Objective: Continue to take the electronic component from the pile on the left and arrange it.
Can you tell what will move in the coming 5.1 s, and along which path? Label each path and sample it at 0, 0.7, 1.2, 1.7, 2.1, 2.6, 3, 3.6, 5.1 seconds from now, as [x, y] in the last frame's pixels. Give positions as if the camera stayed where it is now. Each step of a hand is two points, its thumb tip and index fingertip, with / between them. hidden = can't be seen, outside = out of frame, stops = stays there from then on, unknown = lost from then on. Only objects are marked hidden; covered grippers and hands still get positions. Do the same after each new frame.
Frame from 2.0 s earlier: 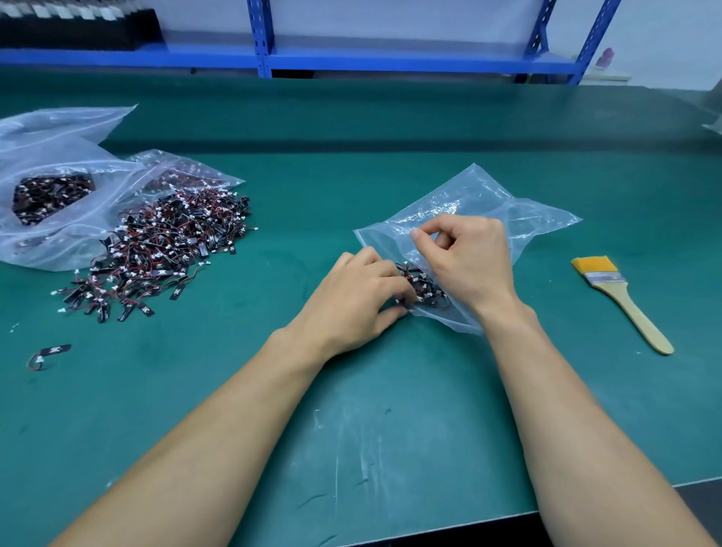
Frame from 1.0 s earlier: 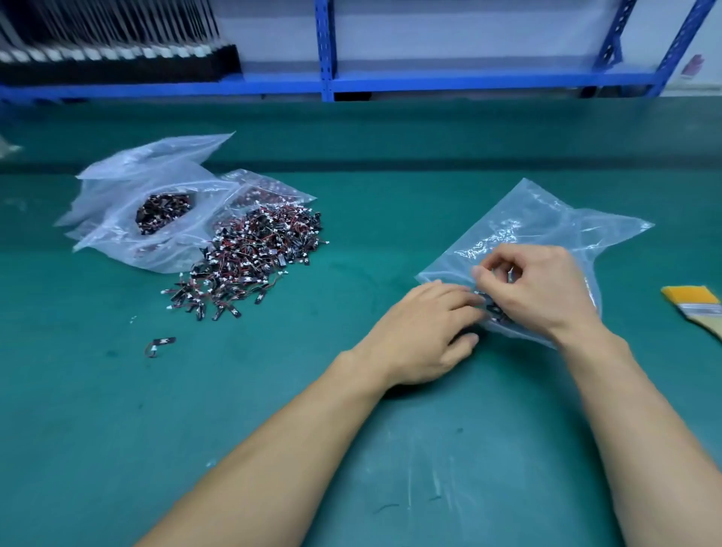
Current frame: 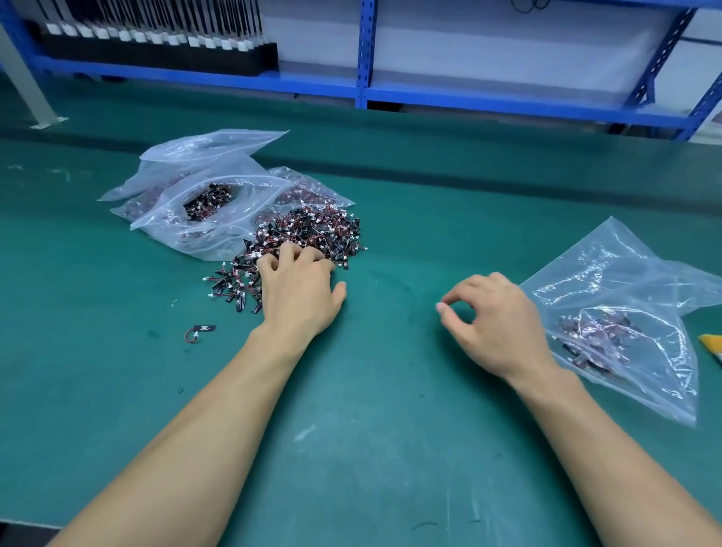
small black component with red wire: hidden hidden hidden [399, 327] [405, 327] [425, 329] stops
small black component with red wire: hidden hidden hidden [374, 329] [377, 322] [372, 314] stops
left hand: [342, 277]/[330, 270] [338, 277]/[350, 266] [360, 259]/[364, 250] [361, 282]/[379, 276] [378, 321]/[379, 316] [328, 281]/[345, 265] [328, 255]/[333, 245] [397, 307]/[402, 295] [401, 326]/[411, 295]
right hand: [442, 305]/[447, 308] [420, 302]/[418, 301] [425, 298]/[422, 297] [444, 296]/[431, 289] [414, 325]/[407, 327] [435, 313]/[426, 315] [434, 309]/[428, 311] [439, 302]/[432, 303] [439, 291]/[440, 302]

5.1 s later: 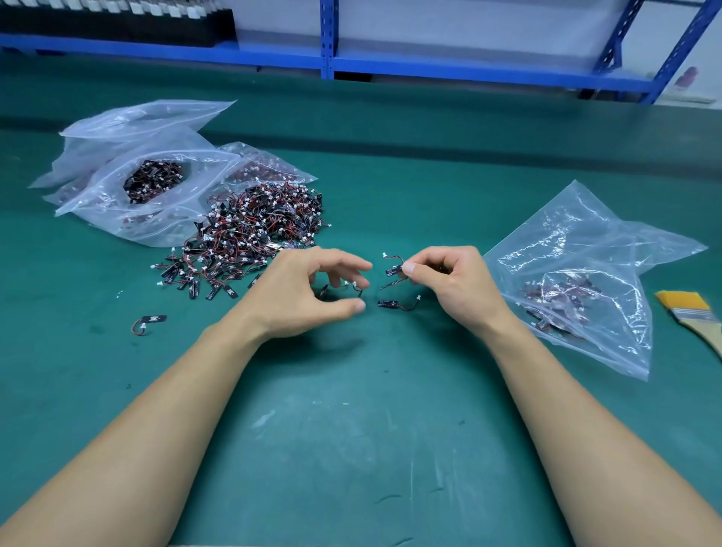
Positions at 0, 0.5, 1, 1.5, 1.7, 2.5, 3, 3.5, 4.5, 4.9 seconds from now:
small black component with red wire: [397, 279] [400, 276] [404, 269] [427, 265] [439, 289] [432, 324] [432, 320] [433, 310] [427, 305] [427, 305]
small black component with red wire: [394, 270] [397, 267] [398, 271] [368, 262] [348, 248] [307, 275] [311, 291] [324, 297] [334, 300] [334, 300]
left hand: [362, 303]/[371, 270] [342, 276]/[348, 258] [378, 284]/[375, 266] [368, 270]/[368, 254] [349, 256]/[354, 247] [299, 268]/[315, 258] [310, 278]/[318, 262] [323, 291]/[332, 275] [289, 260]/[283, 234] [303, 251]/[294, 249]
right hand: [402, 264]/[402, 275] [406, 263]/[405, 272] [405, 261]/[408, 270] [423, 257]/[428, 268] [444, 281]/[438, 293] [434, 283]/[431, 290] [423, 329]/[431, 300] [429, 316]/[423, 300] [428, 275]/[424, 271] [421, 277]/[419, 272]

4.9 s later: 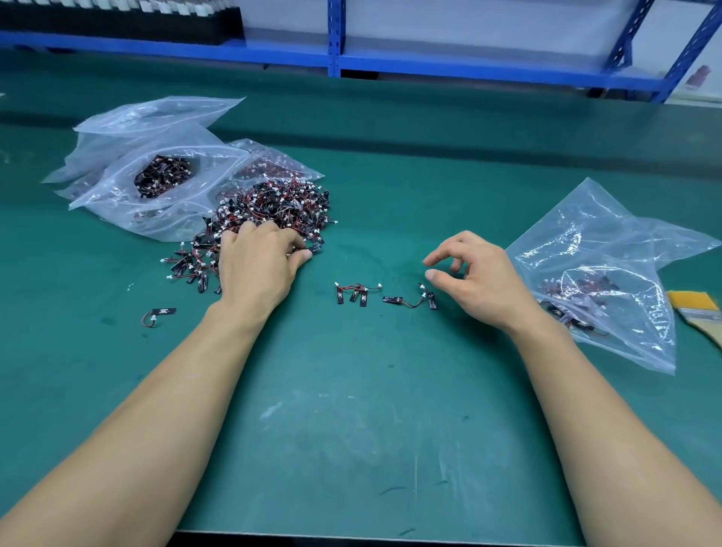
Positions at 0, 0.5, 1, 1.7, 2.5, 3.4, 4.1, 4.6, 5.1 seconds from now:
small black component with red wire: hidden hidden [348, 326] [350, 344] [350, 344] [350, 344] [350, 344] [350, 345] [341, 342]
small black component with red wire: hidden hidden hidden [385, 335] [371, 334] [370, 333] [384, 336] [391, 336] [395, 341]
small black component with red wire: hidden hidden hidden hidden [303, 248] [318, 240] [417, 361] stops
left hand: [310, 246]/[301, 244] [279, 217]/[277, 218] [361, 293]/[360, 292] [345, 311]/[354, 291] [301, 259]/[295, 239] [315, 236]/[313, 237] [384, 308]/[380, 303] [362, 350]/[350, 335] [355, 327]/[336, 326]
right hand: [427, 274]/[425, 269] [432, 268]/[429, 262] [436, 261]/[433, 260] [415, 278]/[411, 281] [371, 330]/[358, 329] [368, 324]/[371, 327] [412, 273]/[412, 278] [391, 340]/[393, 332] [403, 340]/[405, 338]

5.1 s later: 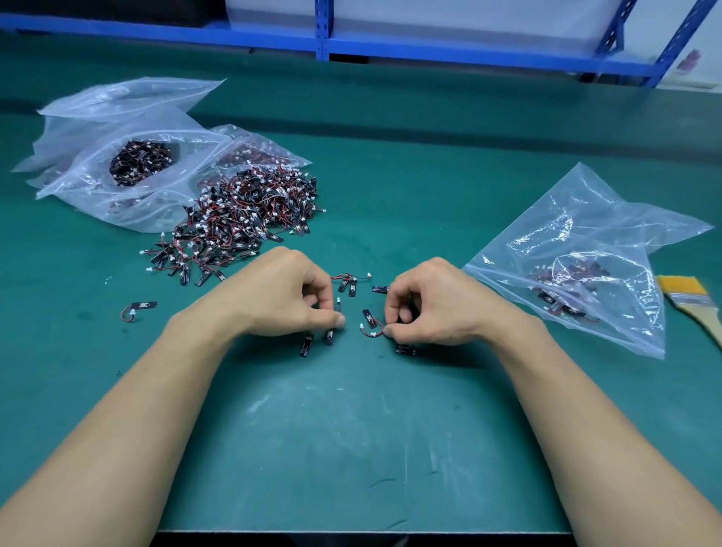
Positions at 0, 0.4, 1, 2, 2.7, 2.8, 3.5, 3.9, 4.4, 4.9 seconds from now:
small black component with red wire: [371, 320] [375, 324] [365, 285] [369, 335] stops
left hand: [343, 318]/[323, 317] [381, 320]/[384, 317] [362, 282]/[366, 275] [309, 246]/[313, 247] [327, 272]/[329, 271] [326, 267]/[326, 268] [317, 254]/[321, 254] [317, 255]/[321, 255] [318, 255]/[322, 256] [358, 291]/[353, 258]
right hand: [393, 330]/[395, 328] [393, 328]/[393, 329] [382, 324]/[400, 326] [430, 248]/[439, 274] [424, 258]/[435, 274] stops

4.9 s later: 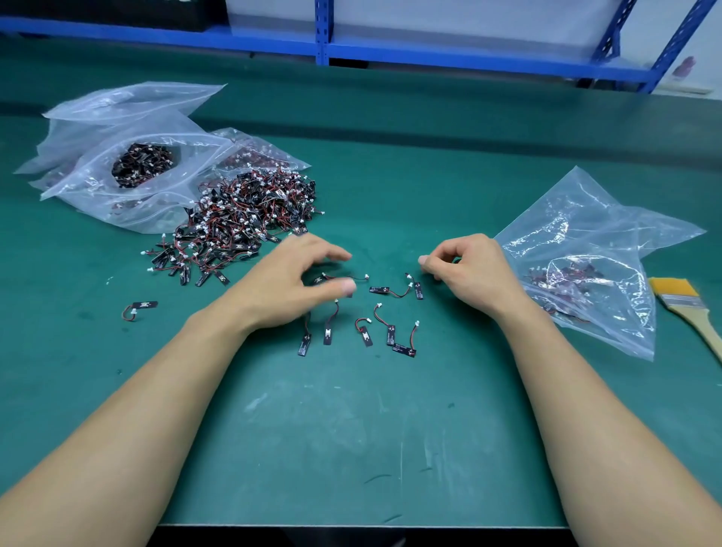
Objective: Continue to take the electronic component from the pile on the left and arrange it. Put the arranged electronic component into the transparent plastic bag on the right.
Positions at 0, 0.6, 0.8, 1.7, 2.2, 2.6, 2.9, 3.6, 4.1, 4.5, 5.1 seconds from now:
clear zip bag with a few components: [578, 262] [578, 262] [578, 262] [528, 246] [529, 246] [519, 249] [518, 244] [508, 244] stops
small black component with red wire: [381, 291] [396, 301] [396, 301] hidden hidden hidden hidden hidden hidden hidden hidden
small black component with red wire: [417, 290] [417, 290] [417, 290] [403, 297] hidden hidden hidden hidden hidden hidden hidden
left hand: [355, 291]/[350, 259] [422, 327]/[419, 308] [404, 322]/[400, 272] [393, 349]/[407, 280] [392, 294]/[388, 288] [434, 271]/[430, 270] [441, 262]/[440, 261] [437, 282]/[429, 277] [346, 313]/[351, 262] [400, 324]/[400, 277] [393, 288]/[389, 285]
right hand: [422, 256]/[432, 276] [419, 255]/[426, 273] [433, 249]/[438, 263] [456, 274]/[444, 263] [462, 272]/[456, 273] [437, 253]/[438, 253] [447, 231]/[443, 233] [440, 235]/[433, 238] stops

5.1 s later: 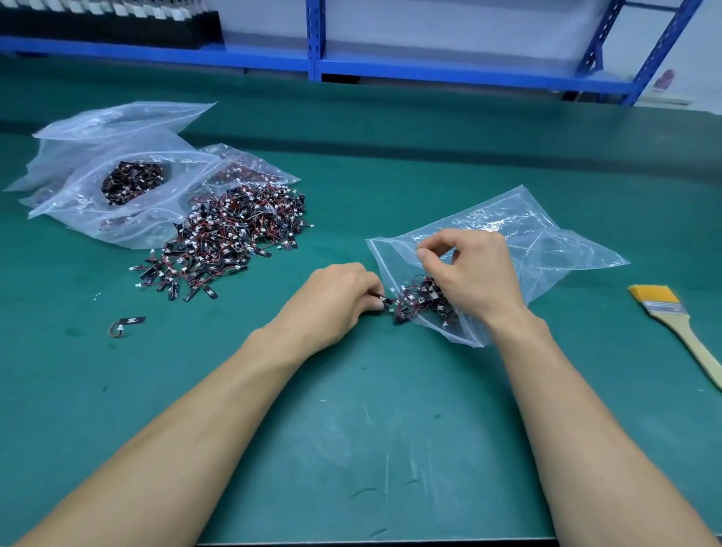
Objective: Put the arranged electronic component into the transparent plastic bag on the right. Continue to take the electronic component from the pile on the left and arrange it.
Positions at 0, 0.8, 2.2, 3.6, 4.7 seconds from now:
clear zip bag with a few components: [490, 254] [486, 254] [514, 275] [548, 283] [548, 283]
left hand: [380, 300]/[376, 297] [413, 302]/[410, 304] [299, 264]/[310, 248] [316, 286]/[343, 253] [316, 278]/[328, 270]
right hand: [425, 249]/[419, 254] [427, 243]/[421, 247] [398, 262]/[411, 261] [393, 280]/[410, 289] [391, 280]/[409, 287]

